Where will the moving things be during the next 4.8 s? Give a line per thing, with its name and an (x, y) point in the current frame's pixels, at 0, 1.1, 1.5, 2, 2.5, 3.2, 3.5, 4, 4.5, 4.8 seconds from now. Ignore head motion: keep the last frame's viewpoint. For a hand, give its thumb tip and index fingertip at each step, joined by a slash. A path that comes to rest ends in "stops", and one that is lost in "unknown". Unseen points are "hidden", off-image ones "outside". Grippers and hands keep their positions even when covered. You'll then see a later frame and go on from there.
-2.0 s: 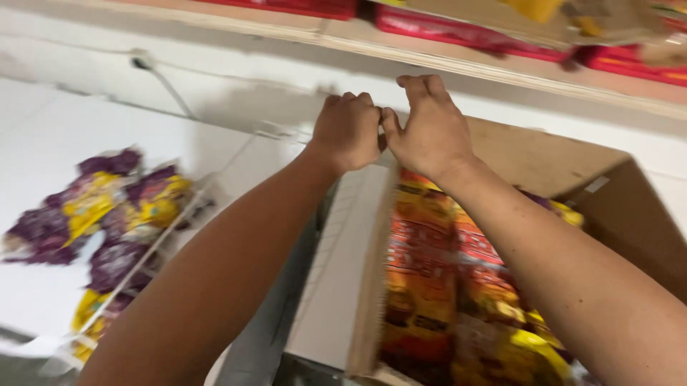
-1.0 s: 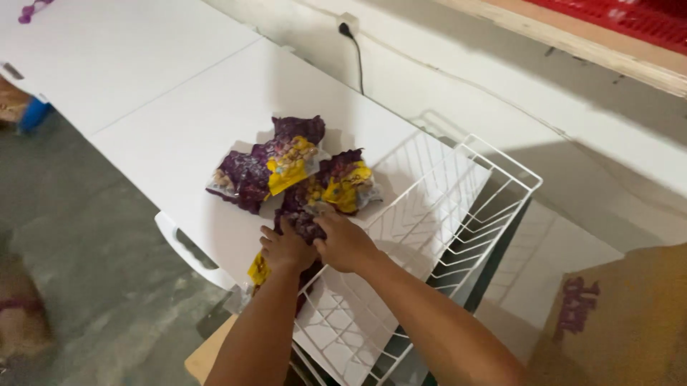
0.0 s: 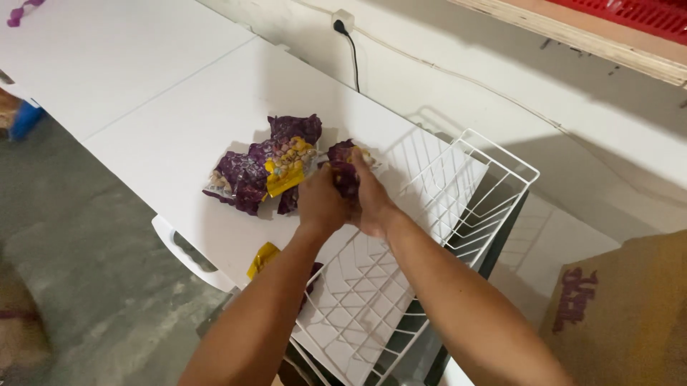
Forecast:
purple and yellow meatball pack: (343, 182) outside outside outside outside outside outside outside outside outside
left hand: (349, 192)/(332, 172) outside outside outside outside outside outside outside outside outside
right hand: (356, 153)/(332, 175) outside outside outside outside outside outside outside outside outside

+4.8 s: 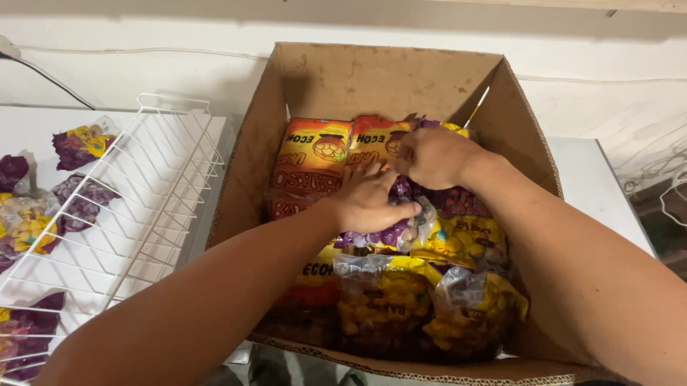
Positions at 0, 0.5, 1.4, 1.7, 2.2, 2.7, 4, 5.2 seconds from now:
purple and yellow meatball pack: (84, 145) (84, 145) (84, 145) (84, 145) (84, 145) (101, 148) (66, 132) (227, 63)
left hand: (416, 211)/(393, 163) (355, 141)/(345, 95) (90, 151)/(84, 149) (94, 177)/(80, 169) (97, 171)/(70, 151) (130, 174)/(121, 163) (54, 142)/(78, 139) (219, 42)/(228, 103)
right hand: (395, 166)/(405, 162) (340, 95)/(349, 84) (90, 159)/(80, 124) (94, 179)/(87, 149) (110, 170)/(100, 139) (106, 175)/(84, 150) (71, 129)/(100, 130) (258, 21)/(301, 88)

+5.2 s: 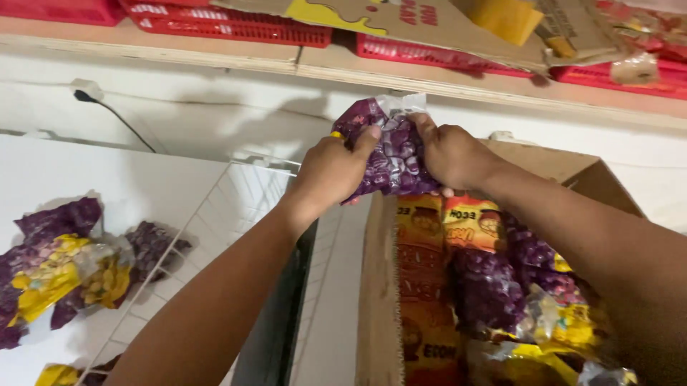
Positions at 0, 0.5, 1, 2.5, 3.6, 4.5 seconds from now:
purple and yellow meatball pack: (386, 150) (509, 209) (498, 223) (530, 236) (591, 263) (591, 263)
purple and yellow meatball pack: (75, 375) (75, 375) (75, 375) (75, 375) (75, 375) (124, 361)
left hand: (378, 130)/(360, 176) (494, 229)/(460, 215) (481, 226)/(448, 215) (510, 249)/(497, 197) (302, 186)/(291, 169) (163, 330)/(108, 329)
right hand: (417, 116)/(431, 170) (520, 187)/(516, 227) (508, 212)/(512, 204) (511, 240)/(501, 197) (308, 188)/(305, 145) (130, 330)/(114, 317)

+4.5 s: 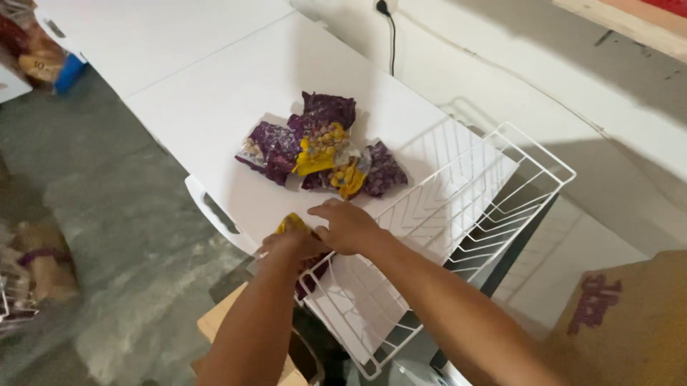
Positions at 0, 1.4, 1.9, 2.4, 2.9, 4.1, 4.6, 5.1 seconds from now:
purple and yellow meatball pack: (301, 249) outside outside outside outside outside hidden hidden
left hand: (330, 243)/(296, 214) outside/(654, 187) outside outside outside outside (564, 180)/(559, 170) (355, 162)/(333, 155)
right hand: (317, 229)/(311, 211) outside outside outside outside outside (599, 225)/(609, 183) (377, 181)/(375, 147)

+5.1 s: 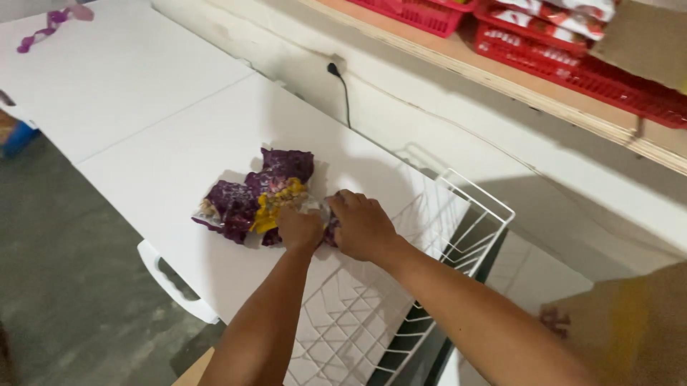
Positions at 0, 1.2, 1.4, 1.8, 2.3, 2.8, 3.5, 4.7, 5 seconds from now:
purple and yellow meatball pack: (279, 199) (338, 203) (368, 199) (576, 227) outside outside outside outside outside
left hand: (315, 208)/(292, 203) (325, 182)/(333, 197) (357, 180)/(371, 193) (543, 207)/(505, 156) outside outside (678, 334)/(667, 273) outside outside
right hand: (337, 234)/(332, 198) (352, 219)/(350, 180) (397, 208)/(380, 187) (568, 190)/(554, 206) outside (643, 378)/(650, 334) outside/(669, 369) outside outside

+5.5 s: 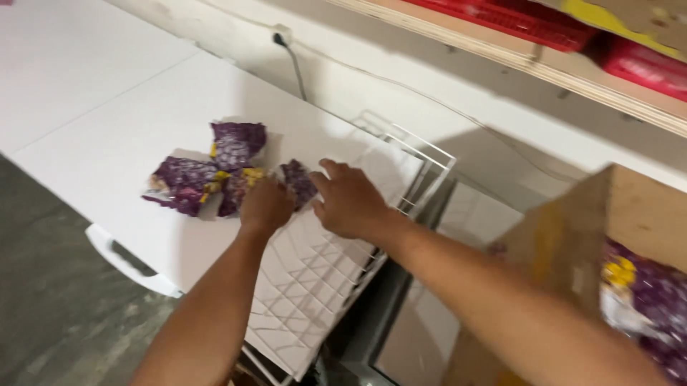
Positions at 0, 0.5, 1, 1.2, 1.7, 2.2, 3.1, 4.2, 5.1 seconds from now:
purple and yellow meatball pack: (238, 188) (259, 190) (263, 186) (281, 178) (319, 139) (536, 196) outside outside hidden
left hand: (290, 189)/(279, 193) (274, 204)/(278, 213) (271, 198)/(279, 210) (266, 164)/(279, 172) (296, 112)/(312, 121) (543, 151)/(477, 115) (534, 340)/(524, 322) (577, 301)/(580, 298) (279, 167)/(271, 168)
right hand: (315, 205)/(313, 174) (280, 214)/(282, 183) (277, 218)/(286, 187) (280, 205)/(299, 164) (326, 144)/(338, 131) (572, 130)/(555, 149) (562, 361)/(578, 328) (599, 302)/(608, 261) (292, 156)/(291, 117)

